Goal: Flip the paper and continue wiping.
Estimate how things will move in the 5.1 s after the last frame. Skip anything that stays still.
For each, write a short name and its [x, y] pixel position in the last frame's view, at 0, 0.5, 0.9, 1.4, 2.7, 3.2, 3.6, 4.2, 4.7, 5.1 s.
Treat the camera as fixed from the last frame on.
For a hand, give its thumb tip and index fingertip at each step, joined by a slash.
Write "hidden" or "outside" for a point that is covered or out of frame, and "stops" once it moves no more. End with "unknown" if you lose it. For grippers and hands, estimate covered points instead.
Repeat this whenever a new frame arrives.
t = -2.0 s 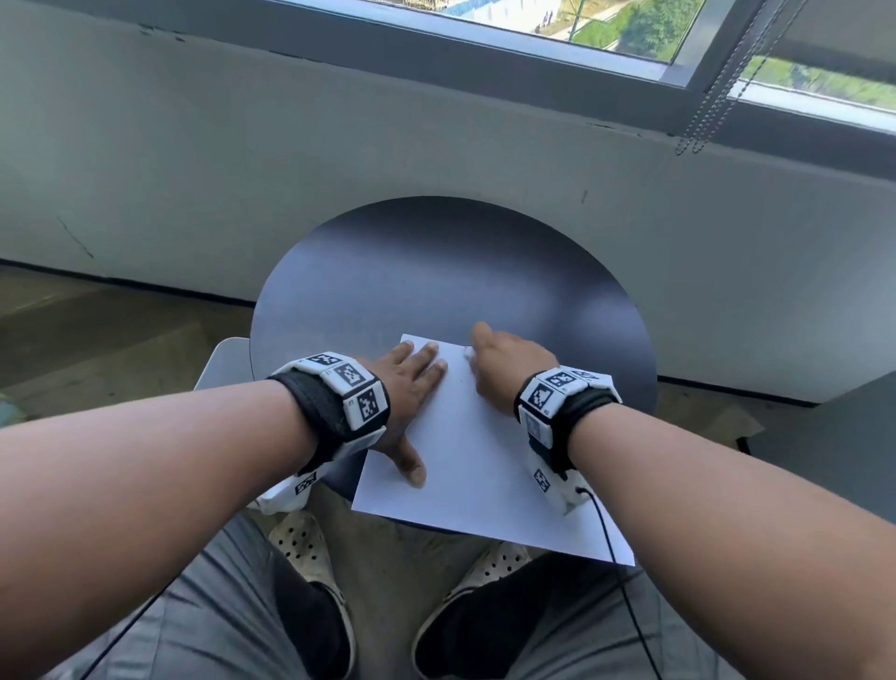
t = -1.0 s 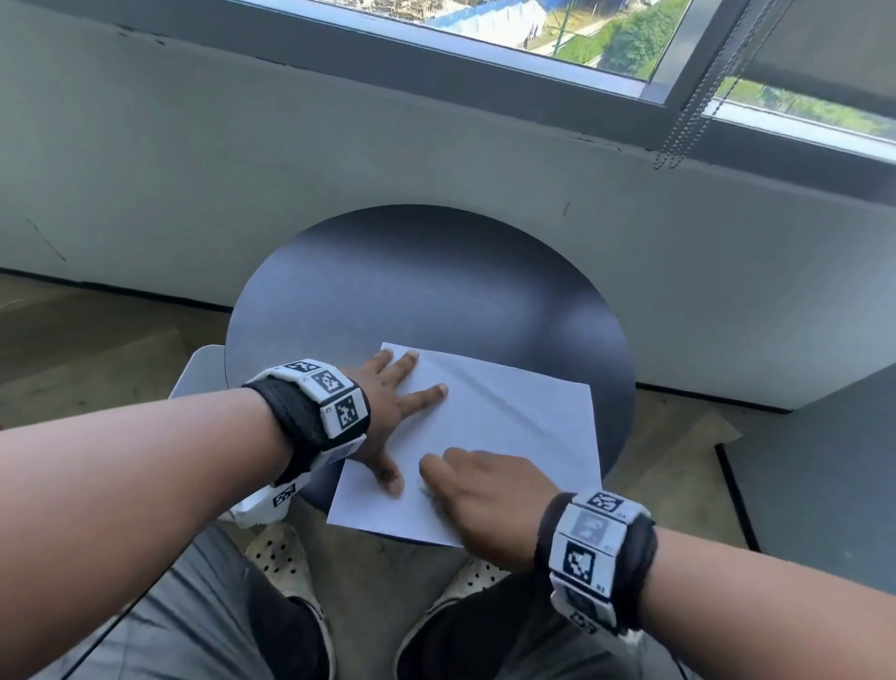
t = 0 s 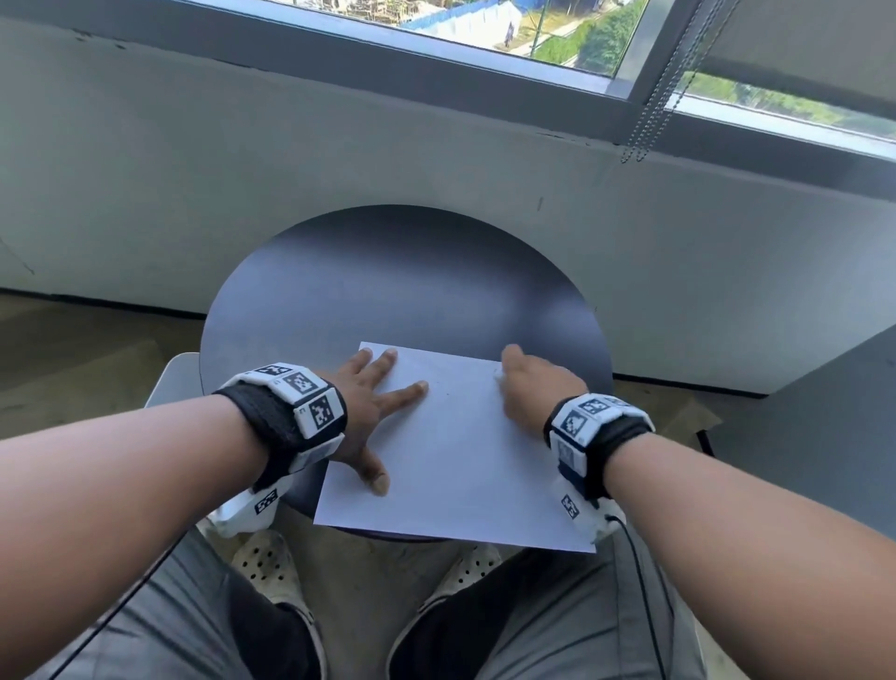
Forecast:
white sheet of paper: [454, 443] [458, 443] [460, 445] [458, 444] [451, 153] [435, 293] [391, 397] [395, 423] [402, 421] [403, 423]
small white eraser: hidden hidden hidden [553, 388] hidden hidden [580, 403] [466, 373] [382, 442] [401, 426]
left hand: [387, 492]/[421, 380] [389, 492]/[425, 382] [391, 493]/[425, 382] [385, 487]/[416, 386] [353, 191]/[356, 211] [339, 341]/[339, 341] [318, 400]/[294, 347] [383, 484]/[384, 383] [371, 485]/[392, 366] [358, 485]/[400, 367]
right hand: [514, 382]/[513, 376] [522, 417]/[521, 414] [524, 428]/[523, 427] [570, 383]/[572, 374] [532, 241]/[553, 230] [491, 341]/[488, 329] [584, 405]/[554, 390] [465, 369]/[475, 362] [386, 435]/[389, 422] [386, 453]/[397, 436]

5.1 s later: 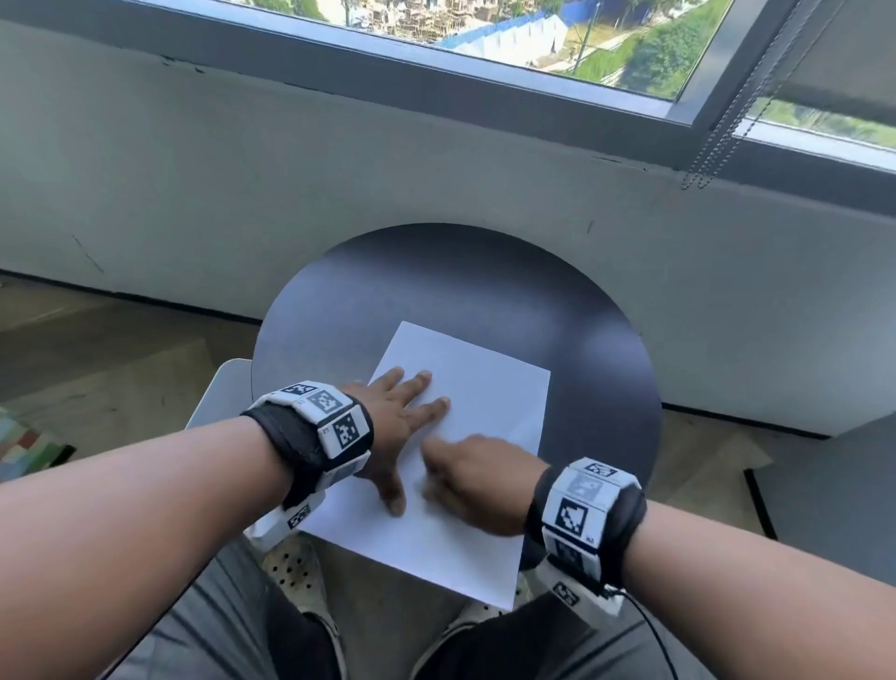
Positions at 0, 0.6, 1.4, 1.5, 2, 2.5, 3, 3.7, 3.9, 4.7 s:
white sheet of paper: [445, 449] [444, 451] [445, 451] [445, 448] [449, 448] [454, 435] [446, 428] [448, 424] [449, 425] [425, 465]
small white eraser: [444, 453] [471, 431] [468, 469] [499, 428] [489, 456] [478, 486] [483, 472] [489, 454] [447, 528] [495, 469]
left hand: [399, 510]/[445, 391] [396, 511]/[447, 394] [411, 535]/[457, 403] [416, 536]/[462, 406] [434, 549]/[475, 415] [448, 539]/[476, 411] [430, 545]/[470, 418] [436, 547]/[474, 415] [432, 549]/[474, 418] [460, 532]/[465, 399]
right hand: [430, 481]/[440, 463] [471, 430]/[492, 423] [479, 472]/[493, 462] [499, 428]/[522, 426] [467, 491]/[474, 481] [479, 489]/[502, 478] [442, 527]/[458, 521] [491, 452]/[511, 450] [465, 530]/[466, 514] [493, 463]/[517, 462]

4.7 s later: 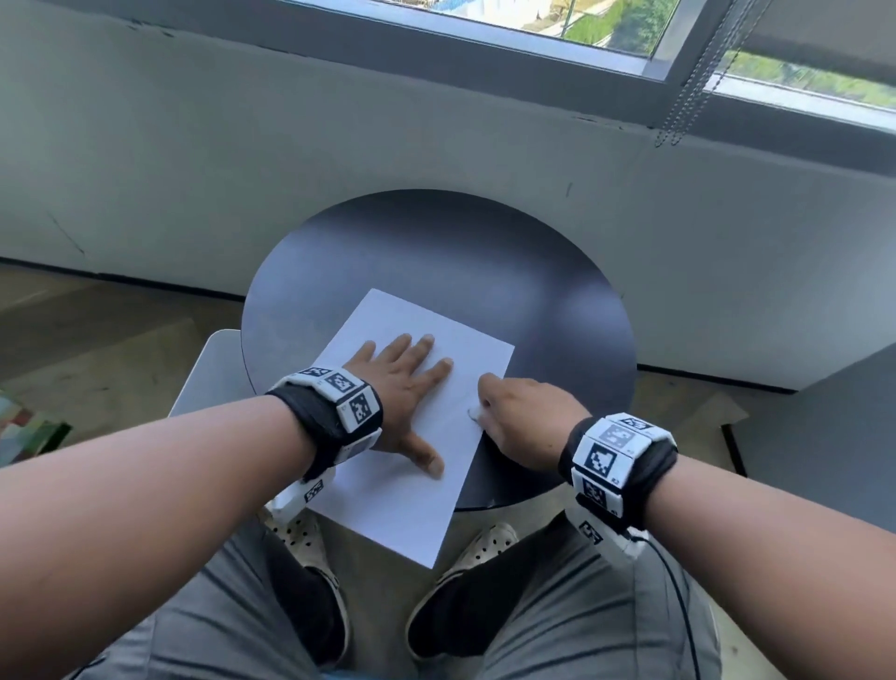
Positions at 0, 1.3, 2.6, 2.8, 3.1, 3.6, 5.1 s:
white sheet of paper: [410, 414] [404, 424] [405, 423] [406, 421] [406, 422] [430, 424] [434, 428]
small white eraser: [476, 415] hidden hidden [454, 408] [438, 439] [463, 399] [396, 417]
left hand: [444, 471]/[447, 353] [422, 461]/[433, 342] [433, 460]/[440, 346] [433, 459]/[446, 350] [435, 460]/[446, 350] [415, 455]/[422, 348] [412, 453]/[421, 341]
right hand: [474, 409]/[496, 408] [432, 408]/[441, 402] [481, 372]/[497, 370] [465, 412]/[472, 403] [458, 439]/[468, 436] [467, 397]/[485, 396] [418, 415]/[419, 410]

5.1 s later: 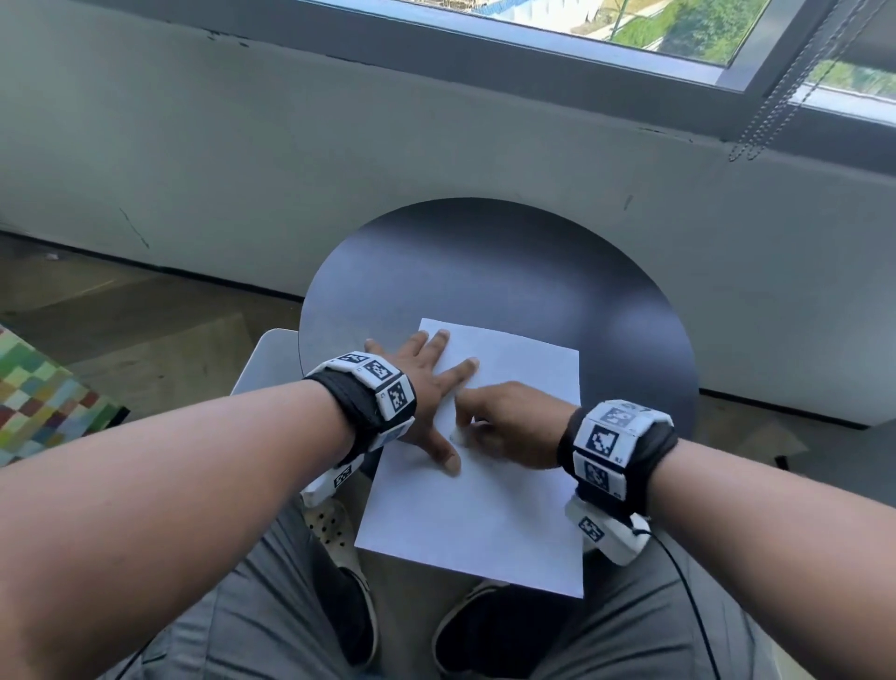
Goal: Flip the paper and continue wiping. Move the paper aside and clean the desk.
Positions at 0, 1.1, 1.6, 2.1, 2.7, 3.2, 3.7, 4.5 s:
white sheet of paper: [484, 446] [477, 457] [466, 448] [482, 431] [555, 259] [533, 235] [498, 285] [529, 249]
small white eraser: [458, 437] [615, 394] [639, 407] [639, 407] [639, 407] [639, 407] [625, 400] [609, 392]
left hand: [462, 470]/[473, 355] [464, 448]/[469, 347] [438, 392]/[414, 364] [428, 369]/[393, 342] [465, 244]/[427, 193] [444, 208]/[426, 218] [415, 276]/[411, 282] [462, 284]/[479, 273]
right hand: [470, 432]/[470, 425] [604, 386]/[612, 386] [566, 434]/[573, 431] [581, 407]/[578, 392] [629, 285]/[673, 278] [673, 268]/[705, 282] [586, 336]/[593, 340] [595, 392]/[588, 368]

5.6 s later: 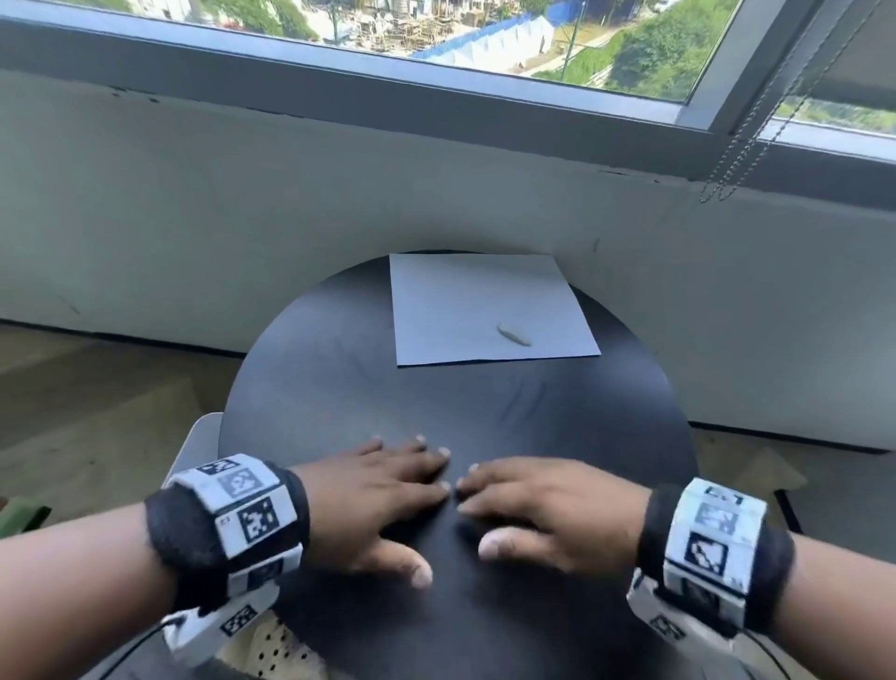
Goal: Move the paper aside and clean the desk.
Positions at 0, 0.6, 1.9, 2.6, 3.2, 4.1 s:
left hand: [435, 566]/[451, 467] [432, 467]/[423, 417] [403, 488]/[423, 421] [397, 486]/[414, 416] [398, 486]/[418, 418] [211, 416]/[195, 371]
right hand: [478, 545]/[453, 499] [478, 430]/[492, 393] [593, 506]/[635, 470] [444, 642]/[474, 503] [570, 472]/[615, 429] [527, 511]/[580, 466]

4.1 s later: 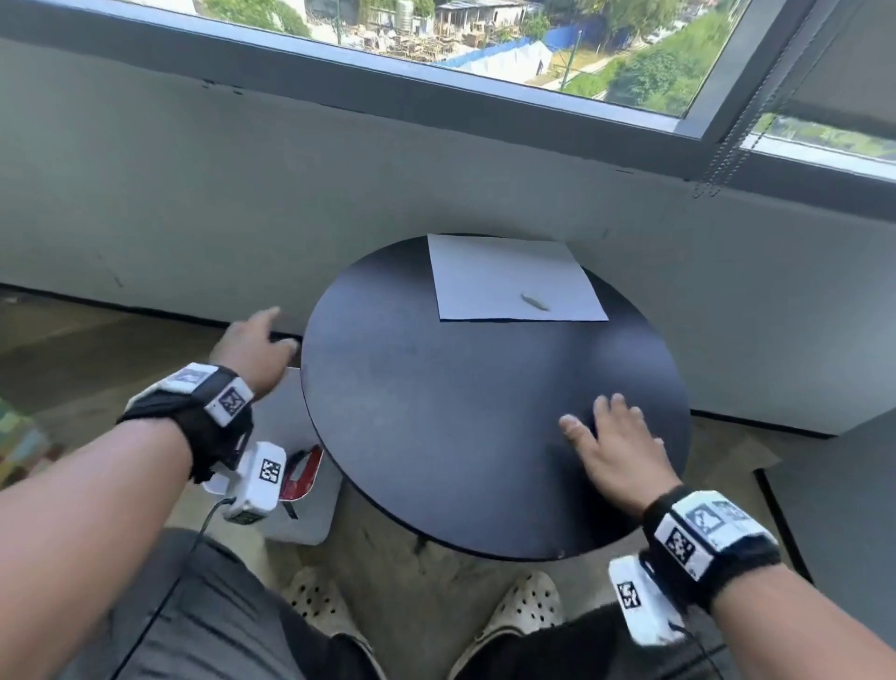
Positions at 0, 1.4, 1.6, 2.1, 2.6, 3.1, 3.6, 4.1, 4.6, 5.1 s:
white plastic trash bin: [291, 470] [351, 535] [353, 532] [351, 532] [350, 533] [355, 541] [352, 534] [349, 536] [354, 535] [342, 525]
left hand: [294, 349]/[277, 315] [295, 497]/[285, 507] [304, 501]/[301, 509] [317, 499]/[323, 504] [306, 503]/[320, 503] [295, 509]/[314, 508] [283, 516]/[310, 506] [289, 514]/[315, 503] [291, 514]/[319, 500] [283, 500]/[309, 490]
right hand: [559, 422]/[597, 399] [529, 460]/[547, 405] [525, 460]/[566, 423] [448, 500]/[486, 441] [430, 509]/[480, 450] [490, 459]/[536, 429] [575, 454]/[614, 427] [590, 445]/[635, 422] [593, 444]/[633, 425] [441, 424]/[491, 396]

